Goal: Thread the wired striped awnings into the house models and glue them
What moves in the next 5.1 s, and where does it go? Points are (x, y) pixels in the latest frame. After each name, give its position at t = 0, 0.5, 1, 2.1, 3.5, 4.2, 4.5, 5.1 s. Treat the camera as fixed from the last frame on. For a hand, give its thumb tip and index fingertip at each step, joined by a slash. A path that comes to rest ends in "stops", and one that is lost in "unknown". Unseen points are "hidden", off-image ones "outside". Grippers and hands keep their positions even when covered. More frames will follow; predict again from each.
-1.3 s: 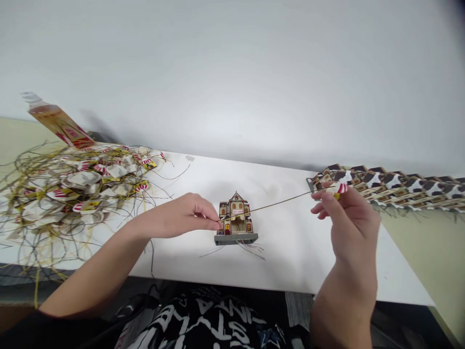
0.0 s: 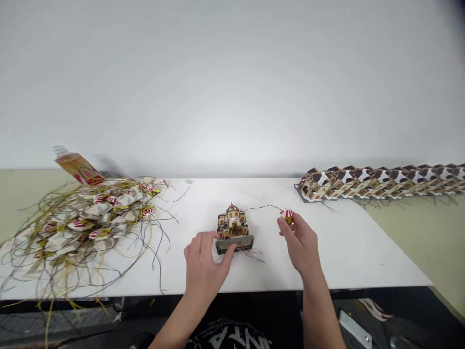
wired striped awning: (288, 217) (290, 226) (238, 223) (226, 227) (222, 232) (225, 232) (229, 226) (237, 225)
white glue bottle: hidden hidden hidden (268, 219) (267, 223) (261, 224) (276, 214) (283, 218)
left hand: (230, 244)/(221, 237) (235, 247)/(238, 259) (210, 265)/(207, 260) (224, 233)/(224, 219) (222, 242)/(221, 222) (224, 243)/(222, 223) (228, 235)/(225, 219) (237, 228)/(238, 218)
right hand: (280, 216)/(280, 220) (283, 229)/(282, 229) (230, 228)/(240, 221) (266, 224)/(266, 224) (267, 228)/(264, 225) (262, 230)/(259, 225) (274, 221)/(275, 215) (280, 220)/(283, 217)

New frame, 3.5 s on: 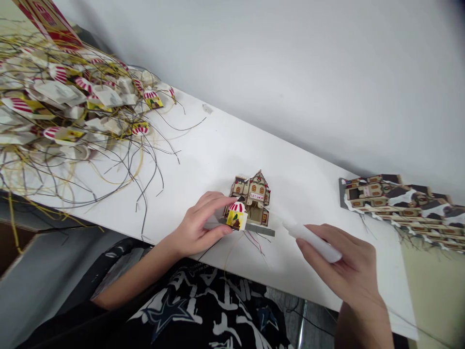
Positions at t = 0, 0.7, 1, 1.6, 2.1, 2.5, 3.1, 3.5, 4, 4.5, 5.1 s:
wired striped awning: (236, 216) (239, 218) (248, 212) (258, 210) (257, 208) (255, 207) (257, 208) (256, 208) (256, 211) (251, 227) (249, 228)
white glue bottle: (314, 242) (303, 238) (334, 237) (316, 225) (311, 214) stops
left hand: (231, 229)/(238, 201) (233, 232)/(240, 203) (241, 222)/(247, 199) (257, 216)/(262, 200) (258, 216)/(255, 199) (256, 214)/(253, 202) (263, 219)/(257, 210) (261, 220)/(256, 207) (265, 211)/(259, 180) (252, 227)/(244, 171) (248, 224)/(239, 171)
right hand: (302, 240)/(302, 235) (293, 238)/(293, 231) (316, 236)/(324, 229) (313, 224)/(314, 218) (306, 223)/(311, 221) (318, 225)/(317, 219) (321, 225)/(318, 217) (330, 241)/(354, 238) (268, 204)/(271, 190) (255, 229)/(276, 187) (255, 228)/(269, 186)

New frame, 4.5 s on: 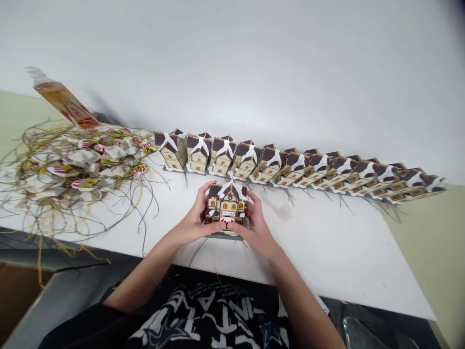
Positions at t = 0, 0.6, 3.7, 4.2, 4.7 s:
miniature house model: (171, 151) (171, 151) (117, 196) (216, 220) (216, 220)
left hand: (226, 223)/(216, 182) (225, 222)/(213, 184) (89, 180)/(115, 170) (191, 188)/(186, 185) (107, 149)/(104, 149)

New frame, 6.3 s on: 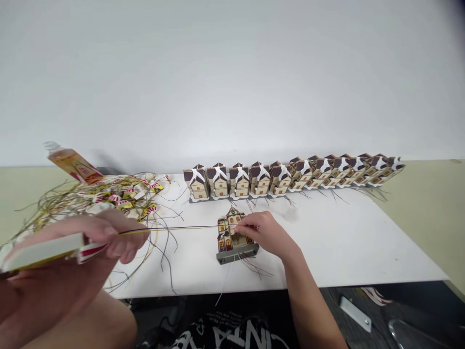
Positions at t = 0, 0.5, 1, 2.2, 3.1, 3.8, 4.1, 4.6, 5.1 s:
white glue bottle: (288, 209) (288, 209) (288, 209) (288, 209) (288, 209) (281, 229) (287, 234) (281, 235) (277, 235)
wired striped awning: hidden (142, 229) (176, 228) (230, 241) (229, 234) (234, 240) (233, 240) (234, 244) (235, 248)
right hand: (237, 227)/(239, 236) (236, 250)/(241, 245) (242, 273)/(243, 269) (311, 274)/(311, 288) (295, 220)/(302, 211) (276, 230)/(279, 234) (281, 237)/(286, 243) (276, 238)/(281, 242) (273, 240)/(275, 238)

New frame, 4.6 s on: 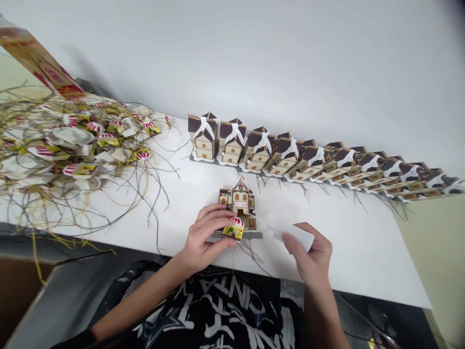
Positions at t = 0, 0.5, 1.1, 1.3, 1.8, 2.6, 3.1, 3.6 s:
white glue bottle: (296, 238) (292, 238) (284, 237) (292, 237) (316, 242) (333, 240) (338, 241) (337, 240)
wired striped awning: (233, 229) (233, 233) (234, 233) (236, 230) (243, 221) (243, 218) (244, 215) (240, 215)
left hand: (236, 241)/(237, 225) (237, 250)/(235, 228) (238, 248)/(229, 237) (239, 243)/(232, 237) (245, 231)/(244, 232) (241, 220)/(245, 208) (243, 218)/(247, 205) (246, 221)/(237, 212)
right hand: (284, 233)/(287, 238) (280, 235)/(284, 234) (273, 234)/(276, 235) (280, 233)/(283, 234) (303, 238)/(304, 244) (319, 235)/(320, 241) (318, 234)/(318, 242) (317, 235)/(316, 242)

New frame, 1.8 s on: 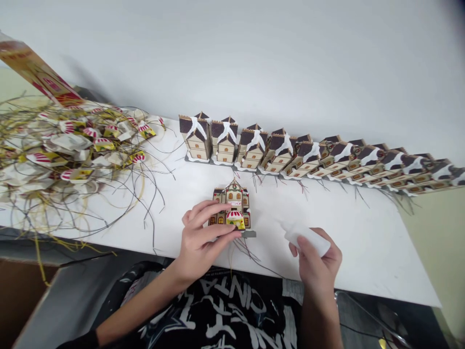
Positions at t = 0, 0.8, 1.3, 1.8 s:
white glue bottle: (308, 239) (322, 237) stops
left hand: (237, 230)/(236, 231) (234, 220)/(237, 207) (235, 217)/(240, 204) (239, 220)/(231, 211)
right hand: (298, 236)/(299, 242) (315, 232)/(316, 239) stops

